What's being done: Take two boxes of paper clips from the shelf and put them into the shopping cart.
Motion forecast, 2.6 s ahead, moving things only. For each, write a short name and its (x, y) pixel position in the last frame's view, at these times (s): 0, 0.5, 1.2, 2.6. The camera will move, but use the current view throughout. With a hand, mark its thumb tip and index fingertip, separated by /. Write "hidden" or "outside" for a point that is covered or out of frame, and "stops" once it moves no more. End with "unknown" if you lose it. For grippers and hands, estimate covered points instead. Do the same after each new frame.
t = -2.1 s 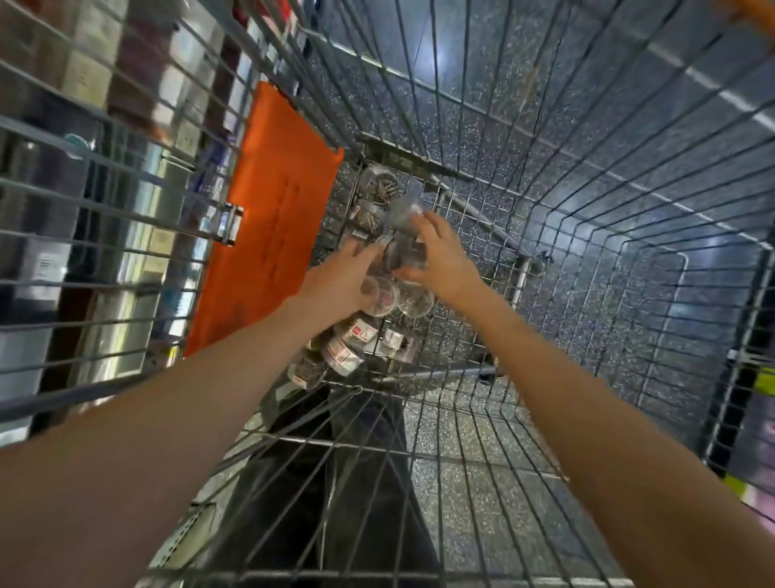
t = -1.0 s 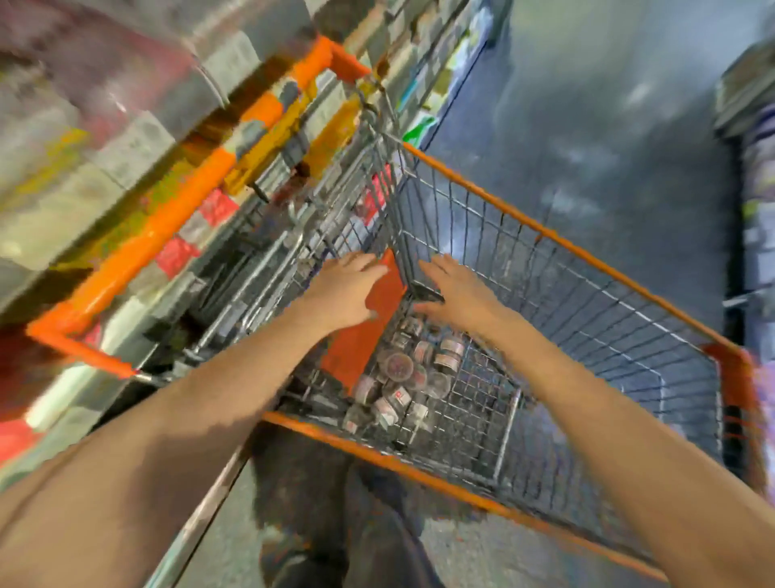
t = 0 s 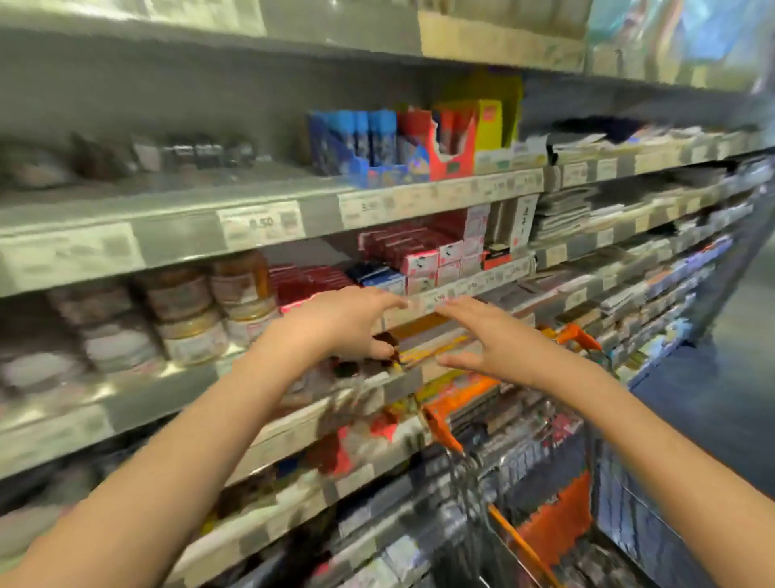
clear round tub of colored paper clips: hidden outside hidden (48, 169)
clear round tub of colored paper clips: hidden (140, 137) (140, 137) (156, 150)
left hand: (393, 349)/(413, 296) (270, 240)/(289, 185) (149, 188)/(155, 154) (58, 182)/(64, 160)
right hand: (432, 359)/(425, 302) (316, 269)/(300, 208) (206, 155)/(183, 125) (169, 168)/(146, 133)

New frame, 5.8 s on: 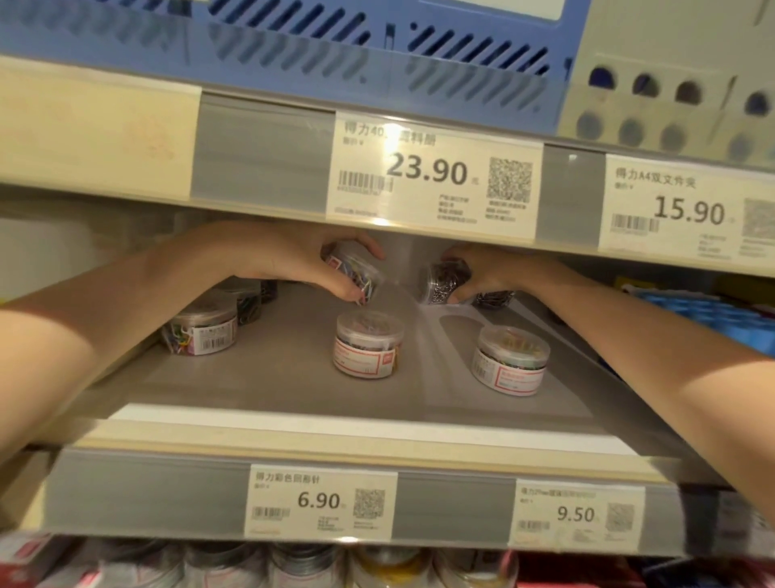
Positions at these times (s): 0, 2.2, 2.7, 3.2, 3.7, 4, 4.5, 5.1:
clear round tub of colored paper clips: (367, 346) (367, 346) (377, 357) (385, 367) (409, 353) (452, 480) hidden outside
clear round tub of colored paper clips: (510, 360) (510, 360) (509, 366) (515, 370) (572, 339) (690, 469) outside outside
clear round tub of colored paper clips: (352, 269) hidden hidden (401, 320) (415, 312) (449, 384) outside outside
clear round tub of silver paper clips: (447, 281) (517, 320) (507, 323) (523, 327) (587, 330) (696, 443) outside outside
right hand: (446, 305)/(443, 257) (525, 339)/(473, 273) (489, 353)/(457, 303) (513, 375)/(496, 320) (563, 359)/(565, 280) (670, 483)/(666, 389) outside outside

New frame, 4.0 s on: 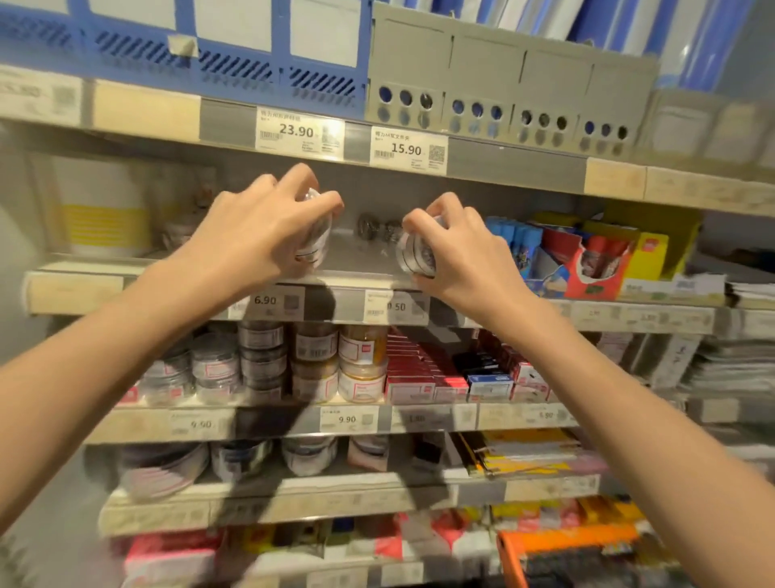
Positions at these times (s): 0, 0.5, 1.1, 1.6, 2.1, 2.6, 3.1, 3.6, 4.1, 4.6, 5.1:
clear round tub of colored paper clips: (310, 249) (448, 387) (572, 529) outside outside outside outside stops
clear round tub of colored paper clips: (412, 253) (510, 390) (618, 567) outside outside outside outside outside outside stops
clear round tub of colored paper clips: (314, 222) (449, 348) (577, 509) outside outside outside outside outside hidden hidden hidden
clear round tub of silver paper clips: (425, 251) (524, 387) (631, 568) outside hidden hidden hidden hidden hidden hidden hidden
left hand: (306, 261)/(331, 203) (452, 379)/(472, 332) (569, 538)/(598, 495) outside outside outside outside outside outside outside outside
right hand: (419, 271)/(411, 228) (508, 408)/(502, 354) (614, 585)/(619, 533) outside outside outside outside outside outside outside outside

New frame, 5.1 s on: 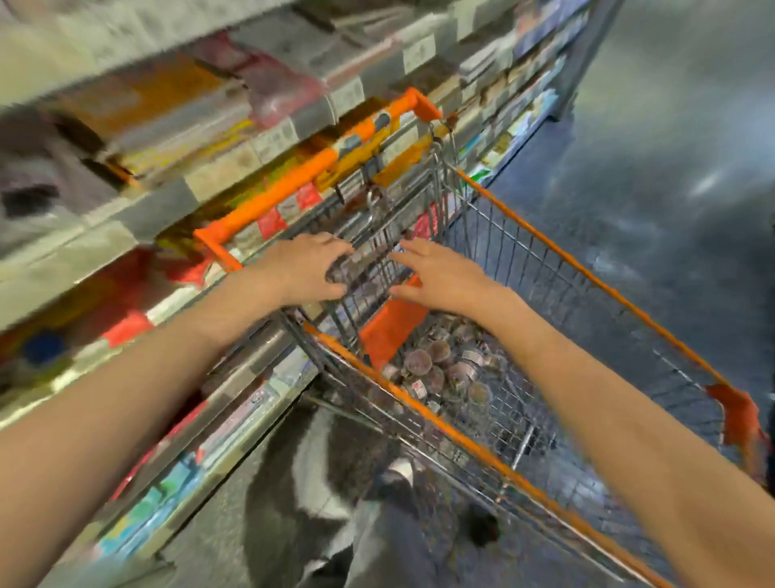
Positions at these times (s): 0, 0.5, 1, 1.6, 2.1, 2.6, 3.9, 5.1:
left hand: (351, 286)/(358, 243) (94, 267)/(97, 185) outside unknown
right hand: (389, 287)/(388, 246) (150, 264)/(130, 188) outside unknown

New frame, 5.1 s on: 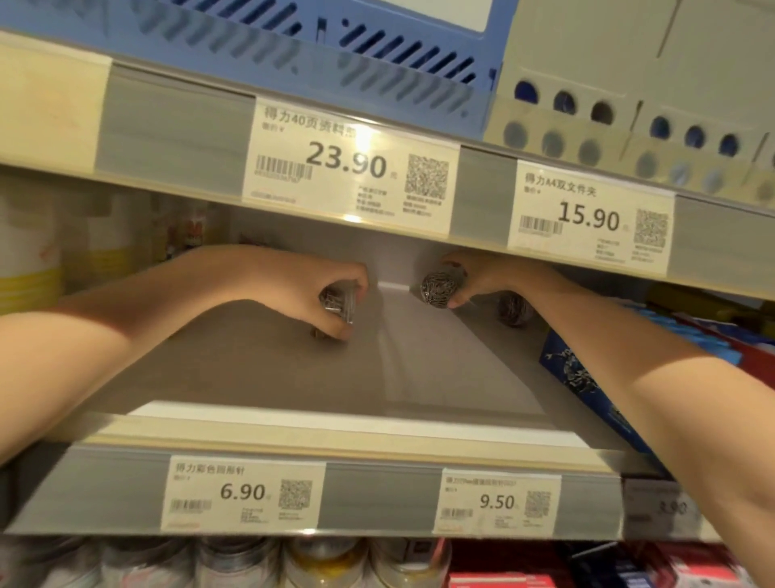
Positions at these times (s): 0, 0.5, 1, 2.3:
clear round tub of silver paper clips: (335, 308) (297, 320) (325, 324) (345, 357)
clear round tub of silver paper clips: (441, 285) (445, 289) (431, 302) (438, 354)
left hand: (357, 334)/(360, 300) (331, 344)/(335, 314) (329, 362)/(354, 322) (333, 362)/(356, 342)
right hand: (446, 305)/(440, 261) (451, 298)/(451, 270) (442, 310)/(433, 280) (442, 393)/(424, 330)

